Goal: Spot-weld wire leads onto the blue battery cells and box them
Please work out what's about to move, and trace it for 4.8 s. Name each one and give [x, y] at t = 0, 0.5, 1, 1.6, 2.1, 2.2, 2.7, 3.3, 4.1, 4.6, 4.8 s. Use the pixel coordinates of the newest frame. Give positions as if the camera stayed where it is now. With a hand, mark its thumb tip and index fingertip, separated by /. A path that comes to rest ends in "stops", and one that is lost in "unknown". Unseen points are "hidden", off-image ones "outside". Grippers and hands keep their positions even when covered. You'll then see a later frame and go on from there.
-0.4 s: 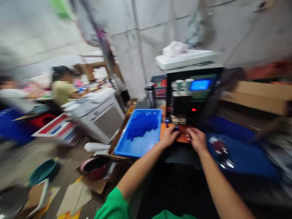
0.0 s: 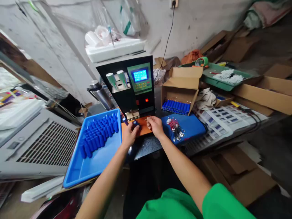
blue battery cell: [135, 125] [135, 124] [135, 124] [135, 124] [135, 124] [135, 125] [135, 125] [136, 126] [155, 111] [162, 104] [162, 104]
red and black wire lead: [145, 121] [139, 121] [137, 121] [137, 121] [137, 121] [137, 121] [137, 121] [145, 127] hidden hidden hidden
left hand: [139, 126]/[139, 124] [139, 125]/[140, 123] [138, 125]/[139, 121] [138, 125]/[139, 121] [138, 125]/[139, 122] [138, 125]/[139, 122] [138, 125]/[139, 122] [140, 127]/[140, 123] [143, 127]/[143, 125] [144, 128]/[146, 129] [144, 128]/[146, 129]
right hand: [147, 118]/[148, 121] [141, 118]/[142, 122] [137, 120]/[138, 122] [137, 120]/[138, 122] [137, 120]/[138, 123] [137, 120]/[138, 123] [137, 120]/[139, 124] [146, 125]/[145, 123] [152, 112]/[151, 109] [161, 104]/[162, 103] [161, 104]/[161, 102]

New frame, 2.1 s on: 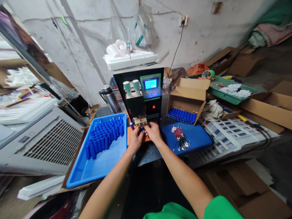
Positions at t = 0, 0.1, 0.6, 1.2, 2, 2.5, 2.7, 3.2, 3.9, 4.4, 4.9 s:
blue battery cell: [141, 129] [141, 129] [141, 130] [143, 131] [162, 117] [168, 111] [168, 111] hidden hidden hidden hidden
red and black wire lead: [144, 126] [144, 126] [144, 126] [151, 132] hidden hidden hidden hidden hidden hidden hidden
red and black wire lead: hidden hidden hidden hidden hidden hidden hidden hidden [177, 119] [163, 122] [150, 128]
left hand: [145, 130]/[145, 127] [145, 130]/[145, 127] [145, 130]/[145, 127] [146, 132]/[146, 128] [150, 133]/[149, 130] [150, 134]/[151, 135] [150, 133]/[152, 135] [150, 133]/[150, 136] [150, 134]/[151, 135] [149, 134]/[150, 131] [148, 133]/[150, 130]
right hand: [144, 124]/[145, 127] [144, 125]/[145, 127] [144, 125]/[145, 128] [153, 131]/[152, 129] [159, 118]/[158, 115] [167, 111]/[168, 110] [167, 111]/[168, 109] [177, 118]/[176, 120] [178, 116]/[177, 117] [164, 113]/[165, 115] [151, 121]/[151, 123]

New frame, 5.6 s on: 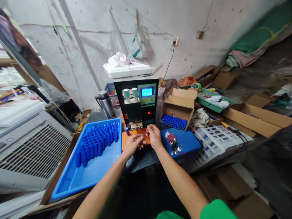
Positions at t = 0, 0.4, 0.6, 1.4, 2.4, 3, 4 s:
blue battery cell: [128, 131] [128, 131] [128, 131] [135, 135] [137, 134] stops
red and black wire lead: [145, 134] [141, 137] [141, 138] [145, 134] [140, 130] [140, 130] [141, 133]
left hand: [144, 136]/[144, 136] [141, 136]/[140, 139] [142, 137]/[140, 141] [141, 134]/[140, 134] stops
right hand: [147, 126]/[148, 128] [143, 133]/[143, 135] [141, 137]/[142, 138] [147, 131]/[147, 133] [140, 130]/[140, 132] [140, 130]/[139, 131] [142, 133]/[145, 137]

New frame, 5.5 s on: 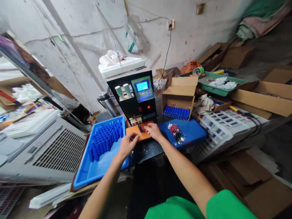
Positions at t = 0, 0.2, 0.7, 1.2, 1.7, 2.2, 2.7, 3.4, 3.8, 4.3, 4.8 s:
blue battery cell: [140, 128] [140, 128] [140, 128] [142, 132] [140, 128] [140, 128] [139, 129] [139, 129] [139, 128] [139, 128] [150, 123]
red and black wire lead: [144, 130] [144, 130] [143, 130] [146, 127] [147, 124] [142, 125] [142, 125] [141, 125] [141, 124] hidden hidden
left hand: [138, 135]/[139, 137] [140, 136]/[140, 138] [143, 133]/[143, 134] [145, 135]/[145, 128] [144, 129]/[143, 129] [142, 129]/[143, 127] [142, 129]/[142, 127] [142, 129]/[143, 127] [142, 129]/[142, 127] [142, 130]/[143, 129] [144, 130]/[144, 126]
right hand: [145, 126]/[147, 131] [145, 126]/[147, 130] [144, 129]/[145, 130] [148, 124]/[150, 126] [148, 123]/[150, 126] [142, 124]/[143, 127] [140, 124]/[141, 127] [140, 125]/[141, 127] [142, 124]/[143, 127] [141, 128]/[141, 125] [149, 122]/[148, 121]

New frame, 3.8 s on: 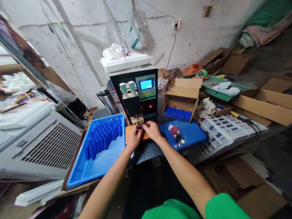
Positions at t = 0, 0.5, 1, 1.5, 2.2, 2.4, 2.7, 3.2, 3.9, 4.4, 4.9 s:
blue battery cell: [139, 127] [140, 127] [151, 123] [165, 110] [167, 109] hidden hidden hidden hidden hidden hidden
red and black wire lead: hidden hidden hidden hidden hidden hidden hidden [170, 117] [147, 128] [145, 131] [144, 136]
left hand: [142, 129]/[143, 127] [142, 130]/[143, 129] [145, 130]/[145, 126] [145, 131]/[146, 130] [145, 131]/[147, 130] [146, 131]/[147, 130] [145, 131]/[147, 130] [145, 132]/[147, 131] [145, 132]/[147, 132] [144, 131]/[145, 133] [122, 141]/[123, 139]
right hand: [143, 124]/[144, 127] [142, 127]/[142, 124] [150, 122]/[149, 121] [163, 109]/[163, 106] [167, 109]/[167, 106] [171, 117]/[170, 119] [170, 121]/[170, 122] [168, 112]/[169, 114] [148, 120]/[149, 123] [144, 130]/[146, 130] [146, 130]/[148, 132]

